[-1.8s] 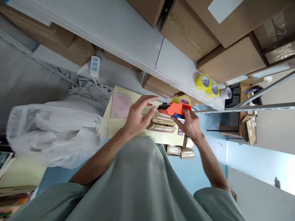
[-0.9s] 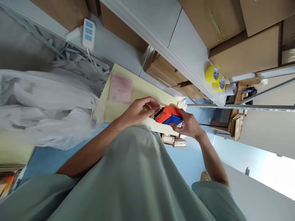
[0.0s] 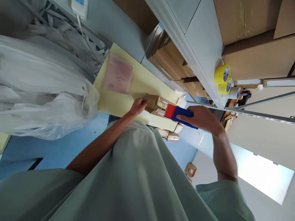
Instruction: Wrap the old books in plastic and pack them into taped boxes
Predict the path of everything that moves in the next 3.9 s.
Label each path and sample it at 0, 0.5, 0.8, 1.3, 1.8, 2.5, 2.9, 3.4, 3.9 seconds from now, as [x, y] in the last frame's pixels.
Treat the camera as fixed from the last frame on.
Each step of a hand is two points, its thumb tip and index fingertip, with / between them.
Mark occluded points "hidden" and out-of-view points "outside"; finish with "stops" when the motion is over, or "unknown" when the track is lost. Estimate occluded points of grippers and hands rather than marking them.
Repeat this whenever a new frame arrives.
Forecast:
orange and blue tape dispenser: [180, 115] [175, 112] [175, 114] [177, 117] [172, 115] [175, 114] [182, 118] [173, 114] [176, 112]
left hand: [152, 100]/[148, 104] [150, 103]/[149, 97] [158, 117]/[161, 101] [155, 110]/[157, 102] [153, 109]/[154, 99] [152, 100]/[149, 100] [147, 100]/[144, 99] [150, 100]/[146, 99] [152, 98]/[149, 98]
right hand: [177, 116]/[188, 120] [170, 114]/[183, 117] [170, 115]/[184, 119] [173, 118]/[183, 120] [171, 115]/[175, 116] [177, 116]/[177, 114] [182, 118]/[184, 119] [173, 116]/[174, 115] [171, 115]/[172, 115]

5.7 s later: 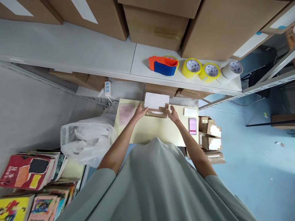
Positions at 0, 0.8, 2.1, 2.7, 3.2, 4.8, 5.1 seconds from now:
small cardboard box with white labels: [156, 104] [156, 125] [164, 114] [163, 124] [165, 120] [161, 123] [161, 124]
left hand: [149, 108]/[145, 103] [146, 116]/[145, 118] [149, 125]/[150, 125] [149, 125]/[150, 122] [150, 118]/[148, 116] [151, 132]/[147, 123] [148, 131]/[143, 121]
right hand: [167, 109]/[170, 106] [168, 118]/[168, 118] [177, 127]/[175, 130] [176, 126]/[176, 124] [183, 123]/[177, 123] [172, 112]/[174, 119] [175, 113]/[177, 115]

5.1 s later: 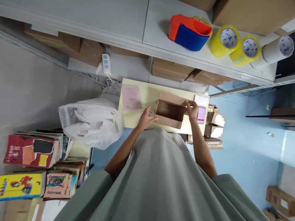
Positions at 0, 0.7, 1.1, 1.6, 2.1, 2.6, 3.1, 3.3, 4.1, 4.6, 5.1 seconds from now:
pink book wrapped in plastic: [132, 98] [132, 97] [133, 96] [172, 98] [180, 111] [173, 114] [172, 109] [172, 109] [172, 109] hidden hidden
left hand: [156, 117]/[151, 106] [132, 101]/[128, 99] [130, 98]/[130, 99] [161, 100]/[159, 97] [172, 108]/[174, 107] [166, 111]/[169, 112] [165, 119]/[166, 112] [159, 126]/[160, 111] [160, 108]/[161, 99] [159, 110]/[158, 102] [155, 109]/[156, 103]
right hand: [188, 100]/[189, 102] [190, 116]/[190, 118] [185, 113]/[184, 114] [185, 111]/[183, 111] [187, 112]/[187, 113] [189, 111]/[189, 112] [189, 111]/[187, 110] [182, 110]/[180, 110] [188, 110]/[189, 105] [181, 114]/[180, 109] [180, 111]/[178, 110]

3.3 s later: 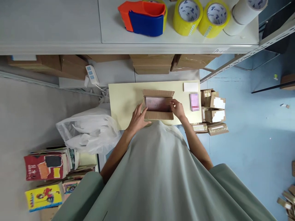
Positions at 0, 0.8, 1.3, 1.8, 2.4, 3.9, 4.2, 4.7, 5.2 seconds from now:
orange and blue tape dispenser: [143, 18] [143, 18] [143, 18] [143, 18] [143, 18] [143, 96] [139, 105] [139, 107] [138, 118]
small cardboard box with white labels: [158, 104] [158, 103] [157, 105] [154, 104] [153, 105] [141, 104] stops
left hand: [151, 122]/[148, 108] [148, 105]/[146, 95] [147, 107]/[145, 99] [143, 106]/[143, 100] [142, 106]/[142, 100] [95, 109]/[97, 96] [107, 119]/[103, 111] [106, 120]/[105, 115] [109, 121]/[117, 118]
right hand: [169, 101]/[168, 102] [174, 99]/[176, 94] [168, 105]/[169, 101] [168, 103]/[167, 102] [166, 105]/[167, 103] [137, 107]/[143, 96] [137, 113]/[138, 105] [135, 117]/[139, 109] [134, 127]/[141, 115]

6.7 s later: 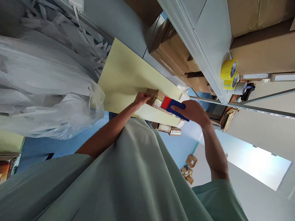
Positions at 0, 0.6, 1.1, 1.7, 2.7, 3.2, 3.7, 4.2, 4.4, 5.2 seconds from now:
orange and blue tape dispenser: [174, 107] [174, 110] [176, 110] [171, 111] [180, 121] [179, 116] [177, 112] [169, 109] [164, 113] [161, 117]
small cardboard box with white labels: [159, 100] [163, 101] [162, 103] [163, 106] [161, 106] [161, 106] [161, 106] [151, 96] [146, 93] [149, 97]
left hand: [155, 95]/[152, 97] [158, 105]/[161, 94] [154, 105]/[158, 94] [163, 100]/[156, 98] [162, 99]/[151, 91] [161, 99]/[151, 93] [161, 99]/[153, 96] [141, 97]/[136, 94] [134, 100]/[130, 94] [164, 99]/[161, 88]
right hand: [170, 106]/[182, 114] [170, 109]/[182, 115] [174, 110]/[179, 114] [171, 110]/[172, 110] [180, 120]/[181, 121] unknown

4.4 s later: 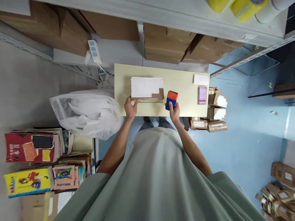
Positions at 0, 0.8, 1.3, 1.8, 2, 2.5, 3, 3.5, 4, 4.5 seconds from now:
orange and blue tape dispenser: [171, 101] [175, 107] [173, 102] [173, 99] [172, 99] [171, 100] [163, 111] [173, 99] [168, 108] [166, 106]
small cardboard box with white labels: [147, 89] [147, 91] [146, 90] [146, 90] [146, 90] [146, 93] [146, 98] [148, 98] [151, 98] [153, 95]
left hand: [139, 99]/[134, 96] [160, 86]/[155, 77] [162, 86]/[159, 79] [166, 90]/[160, 78] [164, 88]/[160, 78] [164, 91]/[162, 83] [164, 102]/[163, 98] [161, 101]/[162, 97] [161, 88]/[157, 81] [168, 98]/[167, 91]
right hand: [170, 101]/[169, 104] [172, 113]/[176, 107] [172, 107]/[173, 100] [171, 105]/[173, 97] [171, 104]/[173, 96] [169, 106]/[171, 99] [161, 117]/[162, 114] [171, 103]/[173, 99] [171, 109]/[167, 107] [168, 108]/[165, 108]

